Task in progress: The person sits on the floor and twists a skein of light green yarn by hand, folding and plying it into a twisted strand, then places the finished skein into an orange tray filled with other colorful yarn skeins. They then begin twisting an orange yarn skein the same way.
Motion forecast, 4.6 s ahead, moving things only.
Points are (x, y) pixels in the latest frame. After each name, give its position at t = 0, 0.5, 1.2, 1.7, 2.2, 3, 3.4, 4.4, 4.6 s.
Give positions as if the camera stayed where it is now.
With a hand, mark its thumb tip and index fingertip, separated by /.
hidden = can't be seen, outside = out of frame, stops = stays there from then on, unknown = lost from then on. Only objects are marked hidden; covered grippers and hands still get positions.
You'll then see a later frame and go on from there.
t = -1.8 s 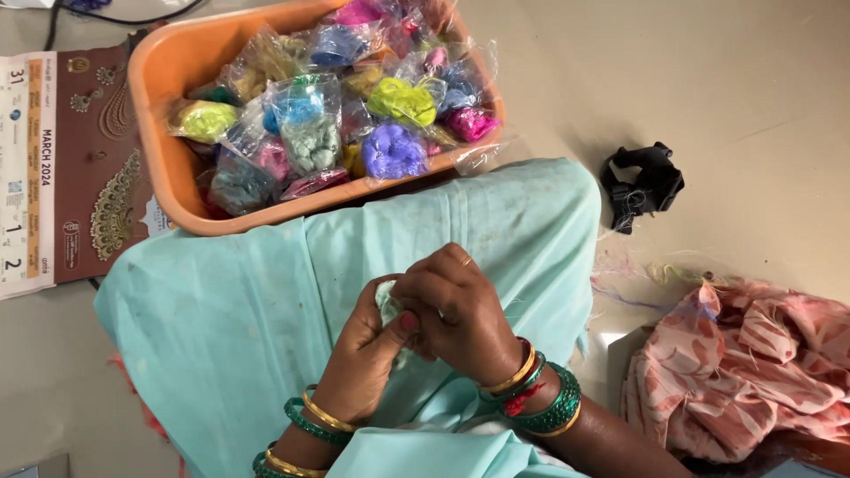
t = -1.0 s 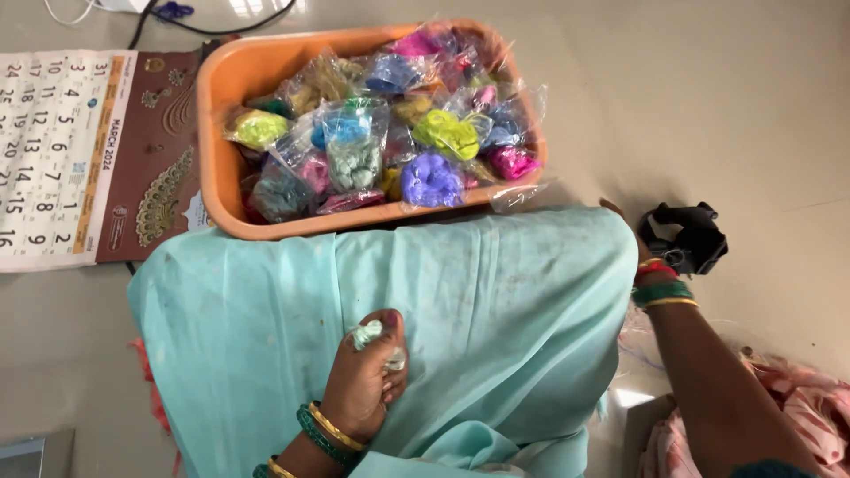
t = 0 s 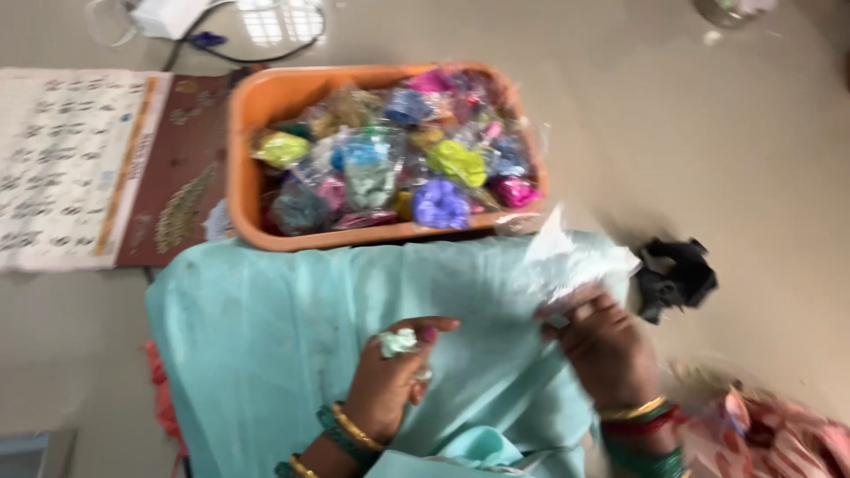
light green yarn skein: (398, 343) (361, 316) (378, 340) (488, 322) (429, 366) (439, 389) (456, 353) (432, 321) (441, 327)
small clear plastic bag: (568, 263) (419, 272) (397, 288) (410, 335) (422, 393) (448, 367) (454, 354) (433, 322) (442, 326)
left hand: (429, 329)/(443, 328) (389, 308)/(397, 304) (339, 299)/(356, 291) (377, 324)/(371, 340) (419, 346)/(433, 348) (445, 364)/(449, 373) (443, 352)/(435, 379) (433, 351)/(438, 363) (425, 348)/(426, 371)
right hand: (593, 304)/(586, 299) (438, 313)/(438, 298) (399, 361)/(392, 346) (506, 344)/(508, 325) (451, 386)/(441, 372) (469, 411)/(455, 400) (474, 392)/(453, 368) (451, 381)/(436, 340) (441, 404)/(429, 367)

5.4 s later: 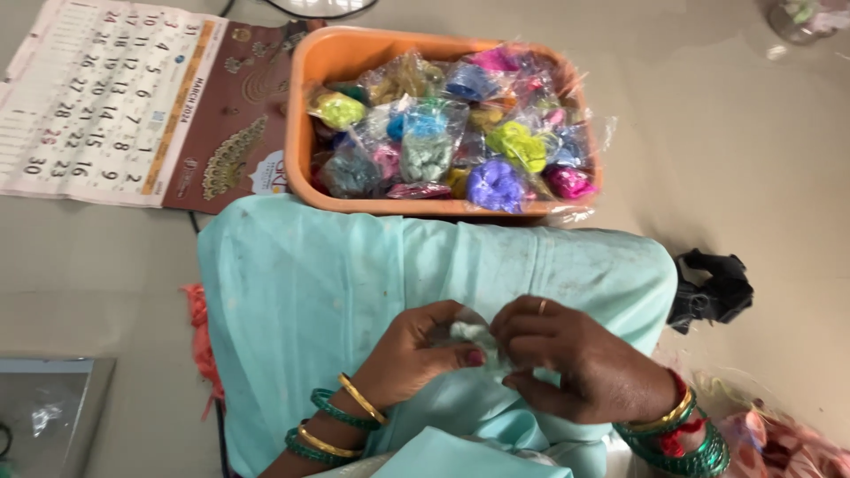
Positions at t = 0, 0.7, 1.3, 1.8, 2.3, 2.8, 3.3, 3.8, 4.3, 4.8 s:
light green yarn skein: (478, 343) (451, 343) (455, 166) stops
small clear plastic bag: (481, 345) (453, 340) (457, 163) stops
orange yarn skein: (202, 339) (202, 339) (202, 339) (180, 328) (168, 316) (381, 354) (351, 369) (351, 369) (473, 350) (447, 344)
left hand: (477, 357)/(482, 336) (434, 321)/(435, 323) (185, 323)/(178, 313) (148, 301)/(142, 301) (317, 283)/(321, 234) (466, 337)/(490, 290) (477, 344)/(480, 307) (465, 343)/(472, 323) (476, 343)/(472, 333) (456, 374)/(434, 348)
right hand: (513, 385)/(516, 371) (463, 368)/(463, 325) (491, 170)/(514, 137) (491, 305)/(480, 278) (457, 324)/(445, 289) (509, 335)/(500, 310) (515, 326)/(513, 314) (508, 341)/(500, 320) (503, 346)/(500, 333) (529, 338)/(523, 324)

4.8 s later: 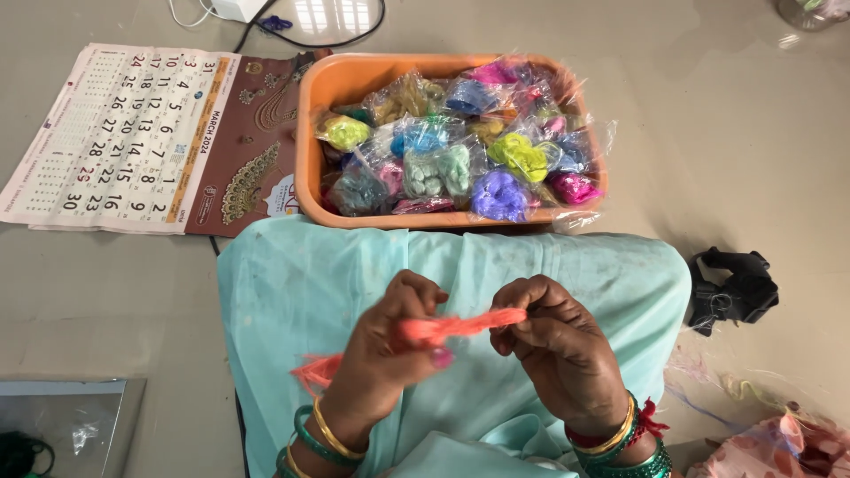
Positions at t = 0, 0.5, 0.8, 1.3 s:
orange yarn skein: (432, 329) (439, 308) (502, 299) (600, 331)
left hand: (450, 364)/(427, 339) (336, 289)/(342, 288) (435, 329)/(403, 232) (450, 335)/(445, 355)
right hand: (522, 329)/(516, 314) (588, 288)/(578, 268) (566, 251)/(561, 235) outside/(830, 330)

